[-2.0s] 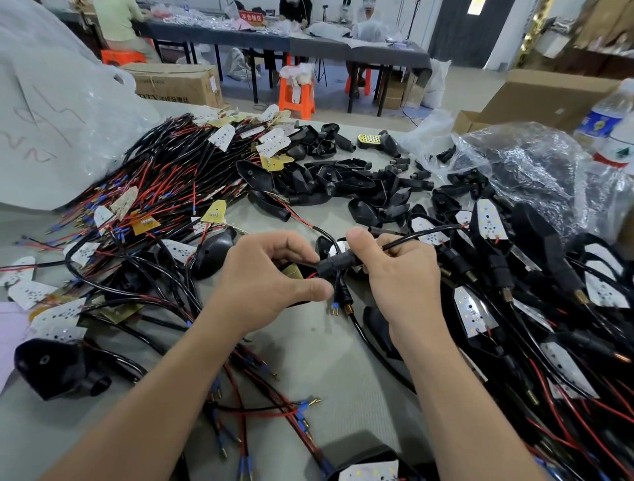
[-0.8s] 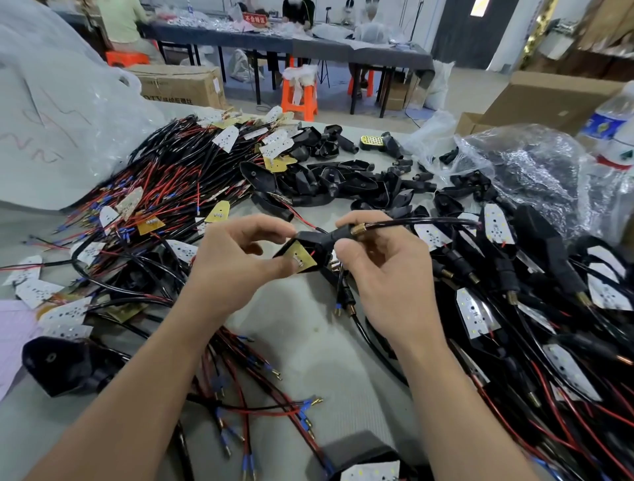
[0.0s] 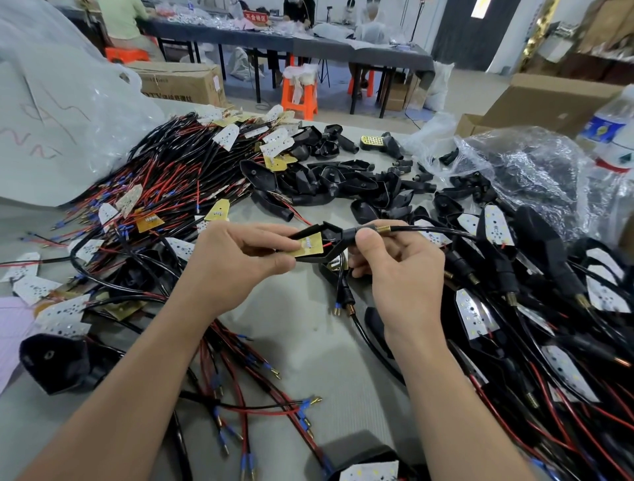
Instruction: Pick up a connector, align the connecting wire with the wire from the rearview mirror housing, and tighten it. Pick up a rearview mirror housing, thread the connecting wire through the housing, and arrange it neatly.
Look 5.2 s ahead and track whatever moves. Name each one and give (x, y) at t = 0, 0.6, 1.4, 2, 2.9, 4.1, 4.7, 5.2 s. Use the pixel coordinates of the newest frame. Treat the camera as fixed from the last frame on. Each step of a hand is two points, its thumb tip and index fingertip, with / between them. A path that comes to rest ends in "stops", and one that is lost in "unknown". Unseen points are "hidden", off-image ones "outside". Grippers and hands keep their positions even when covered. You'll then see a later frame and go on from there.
black mirror housing with LED board, connector and cable: (322, 244) (318, 257) (313, 256) (311, 249) (425, 246) (518, 236) stops
black mirror housing shell: (214, 251) (214, 251) (214, 251) (214, 251) (214, 251) hidden (245, 165) (245, 243)
left hand: (292, 263)/(299, 244) (285, 273)/(290, 251) (282, 243)/(289, 239) (291, 239)/(303, 245) (413, 221)/(409, 226) (241, 247)/(245, 223) (247, 172)/(260, 171) (261, 256)/(260, 233)
right hand: (362, 231)/(360, 236) (353, 243)/(353, 244) (350, 248)/(349, 246) (343, 243)/(343, 237) (491, 289)/(508, 270) (323, 263)/(324, 269) (250, 243)/(248, 234) (264, 259)/(255, 238)

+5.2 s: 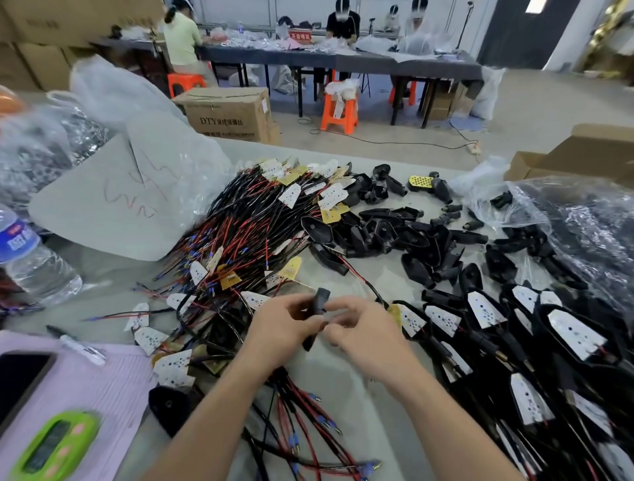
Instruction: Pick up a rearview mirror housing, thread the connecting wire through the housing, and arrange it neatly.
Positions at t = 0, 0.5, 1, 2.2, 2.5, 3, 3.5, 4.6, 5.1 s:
black mirror housing shell: (315, 315) (289, 305) (296, 303) (332, 343) (343, 356) (349, 377) (377, 350) (428, 314) (378, 295)
black and red wire with LED board: hidden hidden (292, 328) (418, 293) (425, 298) (423, 309) (416, 324) (371, 333) (404, 366)
left hand: (324, 319)/(322, 295) (263, 313)/(252, 324) (285, 306)/(281, 301) (304, 327)/(317, 349) (319, 327)/(325, 350) (329, 338)/(338, 369) (338, 320)/(362, 346) (314, 368)/(323, 384) (346, 296)/(350, 278)
right hand: (330, 329)/(322, 308) (277, 369)/(293, 373) (290, 337)/(288, 345) (402, 302)/(395, 302) (399, 314)/(391, 316) (401, 334)/(394, 343) (381, 354)/(379, 354) (408, 291)/(411, 293) (369, 318)/(371, 305)

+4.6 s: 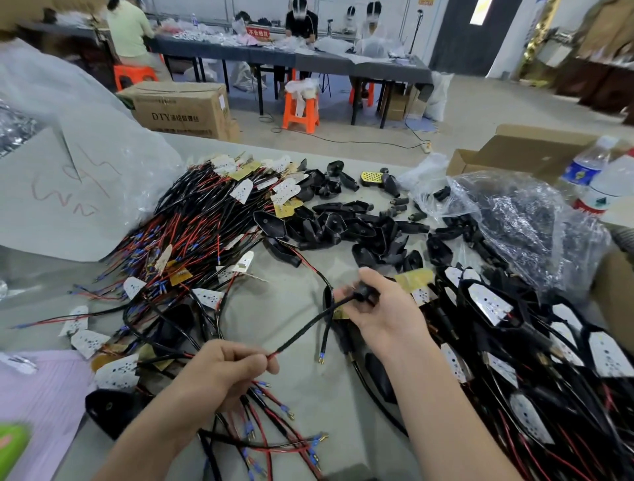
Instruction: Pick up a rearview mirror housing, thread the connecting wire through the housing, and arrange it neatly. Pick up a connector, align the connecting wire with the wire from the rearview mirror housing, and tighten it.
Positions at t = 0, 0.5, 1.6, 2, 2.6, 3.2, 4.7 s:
black mirror housing shell: (367, 295) (320, 277) (290, 284) (244, 271) (273, 284) (367, 414) (356, 425)
black and red wire with LED board: (319, 317) (347, 344) (333, 318) (316, 324) (313, 254) (308, 312) (344, 329)
left hand: (264, 355)/(273, 370) (293, 283)/(297, 266) (291, 275)/(293, 282) (246, 260)/(254, 255) (274, 274)/(279, 275) (307, 249)/(317, 248) (377, 269)/(377, 263)
right hand: (352, 276)/(356, 278) (315, 303)/(317, 290) (332, 318)/(317, 318) (314, 325)/(313, 323) (316, 242)/(309, 248) (333, 348)/(306, 359) (461, 255)/(461, 254)

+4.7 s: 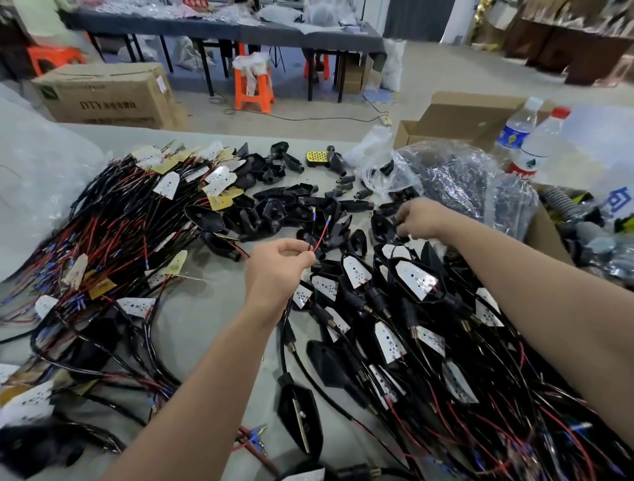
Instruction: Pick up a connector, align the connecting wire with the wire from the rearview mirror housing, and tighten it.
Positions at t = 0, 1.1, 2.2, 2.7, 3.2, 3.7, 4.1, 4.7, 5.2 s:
black mirror housing shell: (299, 417) (298, 433) (303, 440) (303, 447) (307, 449) (311, 450) stops
black and red wire with LED board: (284, 322) (248, 375) (251, 383) (250, 389) (235, 366) (245, 361) (254, 361) stops
black connector stalk with threaded tip: hidden (326, 236) (286, 277) (301, 271) (274, 284) (303, 285) (301, 279) (300, 282) (305, 288)
left hand: (315, 256)/(312, 250) (285, 271)/(292, 267) (276, 285)/(278, 273) (287, 290)/(293, 288) (263, 281)/(273, 287) (217, 267)/(225, 286) (254, 285)/(255, 293) (266, 296)/(267, 300) (272, 301)/(275, 306)
right hand: (402, 231)/(403, 229) (332, 234)/(325, 225) (281, 257)/(279, 274) (312, 250)/(289, 255) (289, 253)/(256, 262) (316, 272)/(293, 276) (317, 265)/(291, 268) (316, 270)/(291, 272) (315, 271)/(291, 277)

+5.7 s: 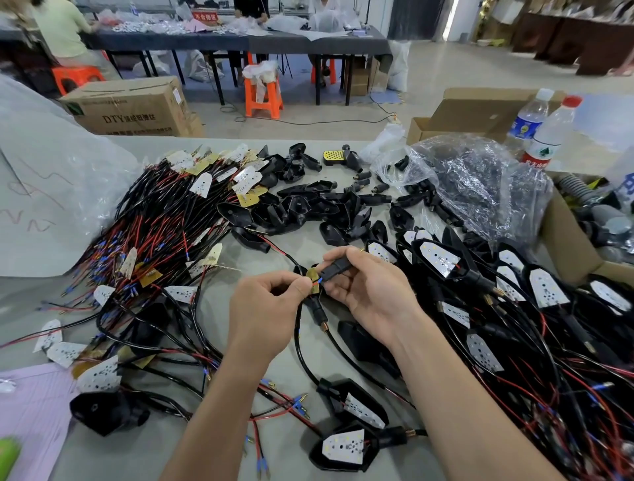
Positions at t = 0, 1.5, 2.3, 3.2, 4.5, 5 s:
black mirror housing shell: (355, 405) (360, 407) (363, 408) (307, 372) (283, 325) (286, 329)
black and red wire with LED board: (297, 337) (292, 336) (300, 338) (352, 261) (373, 264) (383, 280)
black connector stalk with threaded tip: (335, 269) (326, 262) (319, 275) (322, 306) (321, 301) (323, 311)
left hand: (308, 275)/(314, 280) (309, 277)/(311, 279) (311, 278)/(324, 286) (315, 317)/(330, 323) (279, 316)/(296, 301) (283, 313)/(300, 310)
right hand: (346, 252)/(324, 260) (338, 242)/(316, 251) (342, 232)/(317, 242) (399, 182)/(385, 188) (320, 269)/(336, 291) (328, 294)/(345, 306)

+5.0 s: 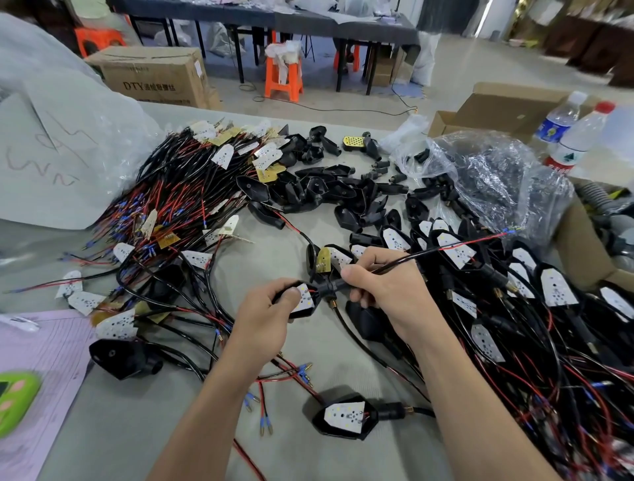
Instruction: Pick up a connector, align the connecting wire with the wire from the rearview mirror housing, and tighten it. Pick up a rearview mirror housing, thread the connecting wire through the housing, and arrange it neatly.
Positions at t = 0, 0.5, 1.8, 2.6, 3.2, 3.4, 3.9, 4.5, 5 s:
black mirror housing shell: (298, 300) (311, 304) (457, 253) stops
black and red wire with LED board: (396, 262) (395, 270) (517, 280) hidden hidden hidden hidden hidden hidden
black connector stalk with threaded tip: (335, 286) (340, 291) (491, 269) hidden hidden hidden hidden hidden hidden
black and red wire with LED board: hidden hidden hidden (219, 306) (260, 269) (280, 220) (343, 210) (279, 281) (195, 278)
left hand: (295, 285)/(313, 283) (308, 293)/(327, 290) (429, 249)/(437, 230) (205, 293)/(202, 271) (202, 295)/(218, 277) (230, 283)/(229, 267) (295, 282)/(306, 292) (255, 264)/(263, 266) (207, 256)/(189, 241)
right hand: (342, 271)/(357, 283) (335, 279)/(347, 292) (505, 259)/(507, 236) (252, 295)/(251, 304) (256, 260)/(251, 268) (281, 229)/(272, 232) (342, 216)/(335, 216) (274, 274)/(274, 285) (304, 241)/(314, 245)

